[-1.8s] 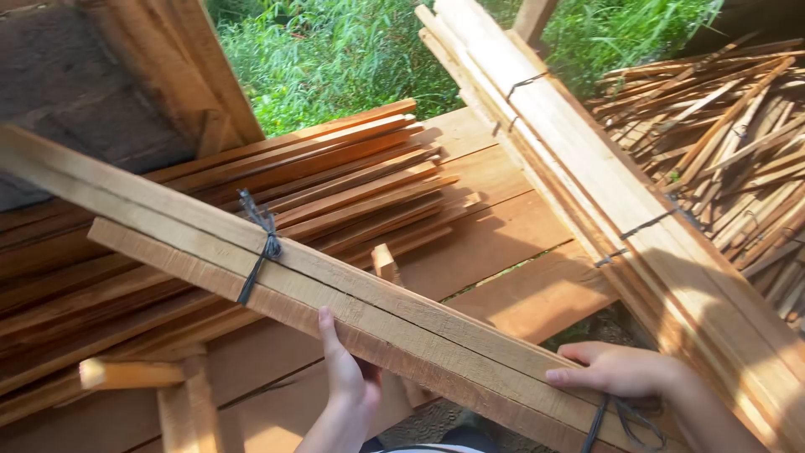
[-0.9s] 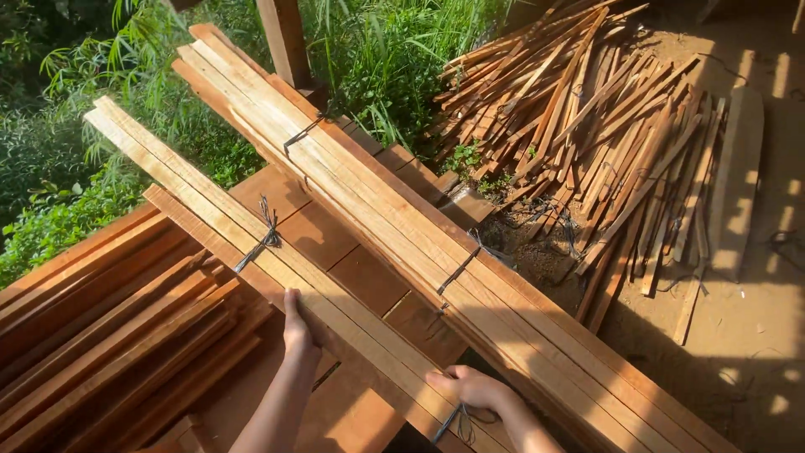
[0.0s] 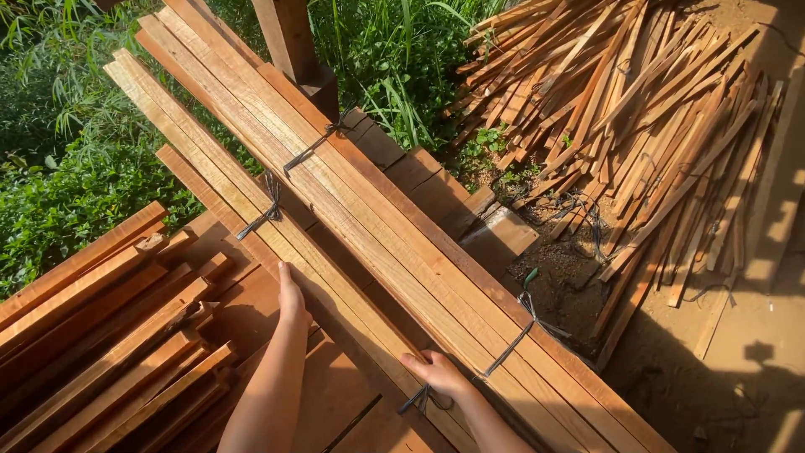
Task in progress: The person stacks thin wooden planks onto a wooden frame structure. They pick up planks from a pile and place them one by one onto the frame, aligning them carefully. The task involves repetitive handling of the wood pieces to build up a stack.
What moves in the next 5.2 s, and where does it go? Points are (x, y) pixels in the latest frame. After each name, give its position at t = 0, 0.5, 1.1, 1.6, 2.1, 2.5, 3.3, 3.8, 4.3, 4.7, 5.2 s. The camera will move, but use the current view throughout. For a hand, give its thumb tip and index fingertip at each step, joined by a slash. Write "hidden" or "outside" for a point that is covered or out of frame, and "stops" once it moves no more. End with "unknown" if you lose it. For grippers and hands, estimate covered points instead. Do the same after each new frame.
tied bundle of wooden planks: (333, 306) (341, 310) (352, 299) (365, 301) (362, 303) (356, 303) (357, 306) (362, 303) (354, 301) (361, 304) (361, 304)
left hand: (281, 263)/(294, 275) (315, 307)/(307, 314) (347, 318)/(348, 322) (356, 318)/(347, 315) (354, 320)/(345, 309) (354, 326)/(342, 306) (376, 351)/(369, 341) (390, 346)/(367, 341) (374, 376)/(348, 359) (331, 409)/(309, 393) outside
right hand: (402, 358)/(416, 364) (390, 430)/(426, 365) (407, 413)/(429, 352) (403, 426)/(408, 405) (383, 436)/(396, 400) (387, 424)/(399, 393) (408, 404)/(416, 364) (411, 405)/(416, 364) (404, 410)/(407, 382) (410, 427)/(410, 399) outside

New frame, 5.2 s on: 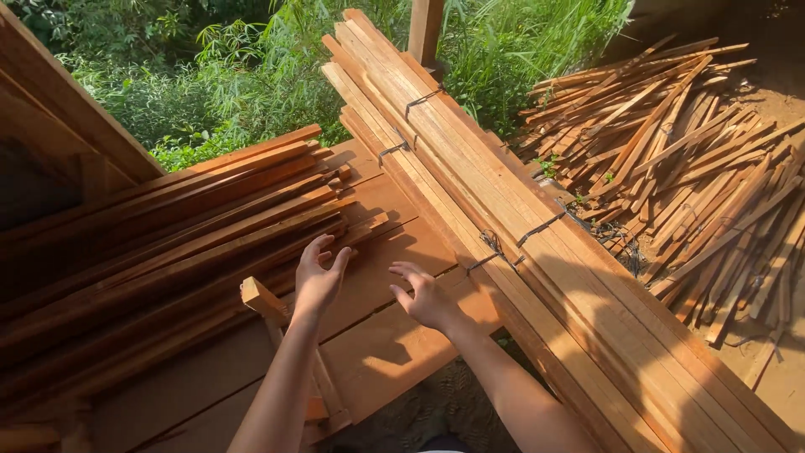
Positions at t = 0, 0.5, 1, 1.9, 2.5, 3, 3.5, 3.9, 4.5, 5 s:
thin light wooden plank: hidden hidden (76, 374) (76, 374) (76, 374) (79, 375) (91, 395) (95, 420) (93, 446) (93, 446)
left hand: (347, 252)/(332, 241) (177, 371)/(167, 361) outside/(39, 447) outside (18, 452)/(15, 450) (91, 397)/(58, 371) (98, 400)/(75, 402) (109, 405)/(90, 419) (95, 371)/(76, 360) (105, 373)/(80, 366)
right hand: (393, 286)/(390, 270) (258, 352)/(256, 334) (216, 366)/(214, 350) (239, 326)/(252, 316) (223, 327)/(247, 312) (162, 353)/(158, 318) (163, 364)/(166, 340) (184, 372)/(171, 355) (160, 333)/(164, 303) (169, 335)/(170, 307)

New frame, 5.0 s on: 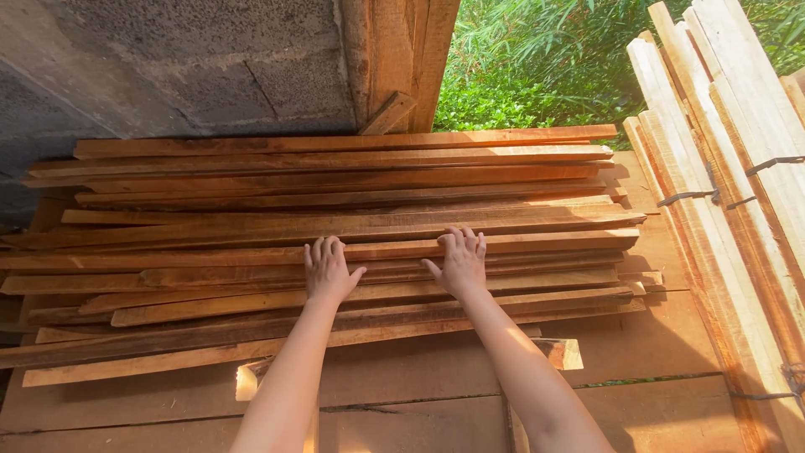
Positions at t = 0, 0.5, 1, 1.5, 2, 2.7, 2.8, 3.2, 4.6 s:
thin wooden plank with tapered end: (346, 237) (346, 237) (346, 237) (346, 237) (346, 237) (346, 237) (351, 235) (360, 242) (398, 388)
thin brown wooden plank: (327, 253) (328, 266) (335, 301) (340, 298) (341, 310) (344, 298) stops
left hand: (361, 268)/(342, 249) (352, 275)/(348, 255) (366, 314)/(361, 295) (354, 312)/(348, 294) (365, 321)/(361, 302) (355, 246)/(337, 226) (356, 247)/(335, 227) (357, 250)/(335, 236) (386, 424)/(355, 415)
right hand: (426, 265)/(441, 240) (436, 278)/(439, 250) (442, 305)/(443, 283) (451, 304)/(452, 283) (431, 319)/(431, 295) (420, 246)/(432, 218) (418, 247)/(431, 219) (420, 251)/(436, 232) (444, 418)/(464, 393)

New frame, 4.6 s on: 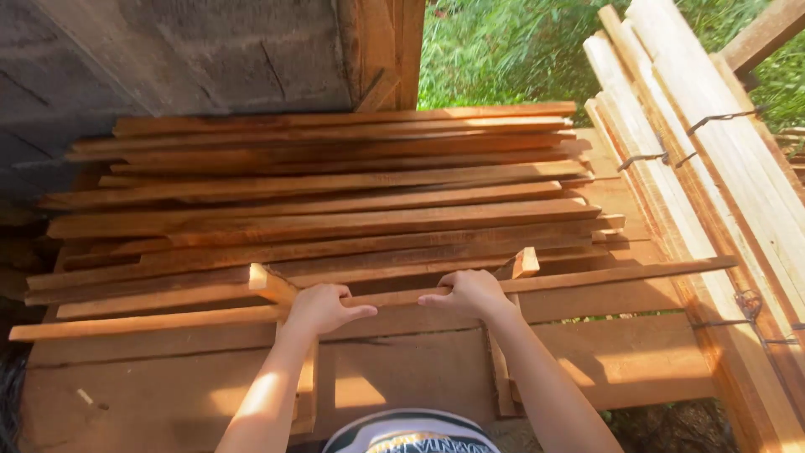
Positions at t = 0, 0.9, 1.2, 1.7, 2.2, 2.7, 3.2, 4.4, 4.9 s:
thin wooden plank with tapered end: (384, 299) (373, 299) (375, 317) (382, 366) (383, 374) (381, 376) stops
left hand: (371, 310)/(345, 312) (365, 306)/(348, 290) (358, 327)/(350, 309) (361, 383)/(352, 357) (359, 387)/(355, 366) (357, 388)/(353, 367) (364, 390)/(351, 375) (364, 388)/(345, 380) (364, 396)/(357, 376)
right hand: (420, 302)/(440, 294) (418, 297)/(427, 286) (422, 314)/(430, 302) (429, 367)/(436, 352) (430, 376)/(435, 359) (430, 379)/(437, 364) (416, 379)/(430, 357) (417, 383)/(430, 370) (416, 387)/(440, 377)

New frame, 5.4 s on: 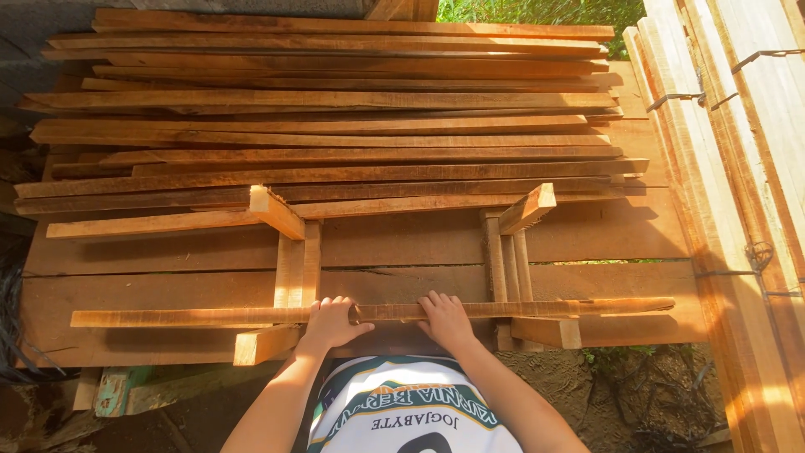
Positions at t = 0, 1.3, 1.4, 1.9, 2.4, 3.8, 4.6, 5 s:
thin wooden plank with dark side: (327, 193) (332, 175) (332, 178) (349, 155) (376, 220) (383, 289) (385, 289) (381, 280)
left hand: (373, 327)/(354, 307) (336, 215)/(338, 199) (337, 221)/(337, 204) (346, 183)/(349, 158) (375, 252)/(380, 223) (378, 322)/(376, 307) stops
right hand: (420, 326)/(421, 302) (423, 217)/(418, 191) (421, 214)/(419, 191) (421, 187)/(423, 151) (425, 243)/(430, 220) (406, 293)/(423, 283) (394, 299)/(416, 289) (394, 292)/(413, 280)

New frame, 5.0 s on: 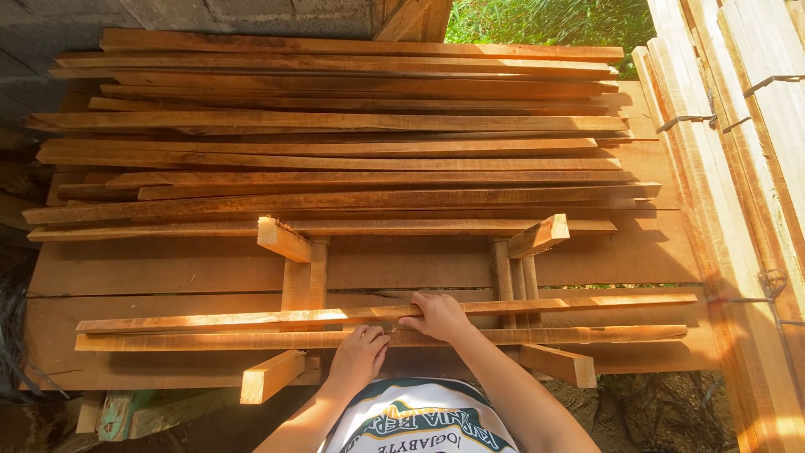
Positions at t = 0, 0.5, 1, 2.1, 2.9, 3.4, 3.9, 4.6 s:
left hand: (384, 349)/(386, 339) (384, 348)/(386, 338) (384, 347)/(386, 334) (386, 345)/(366, 308) (383, 347)/(385, 331) stops
right hand: (400, 321)/(419, 308) (402, 324)/(419, 308) (399, 329)/(417, 315) (408, 344)/(411, 305) (394, 326)/(422, 319) (396, 331)/(426, 322) stops

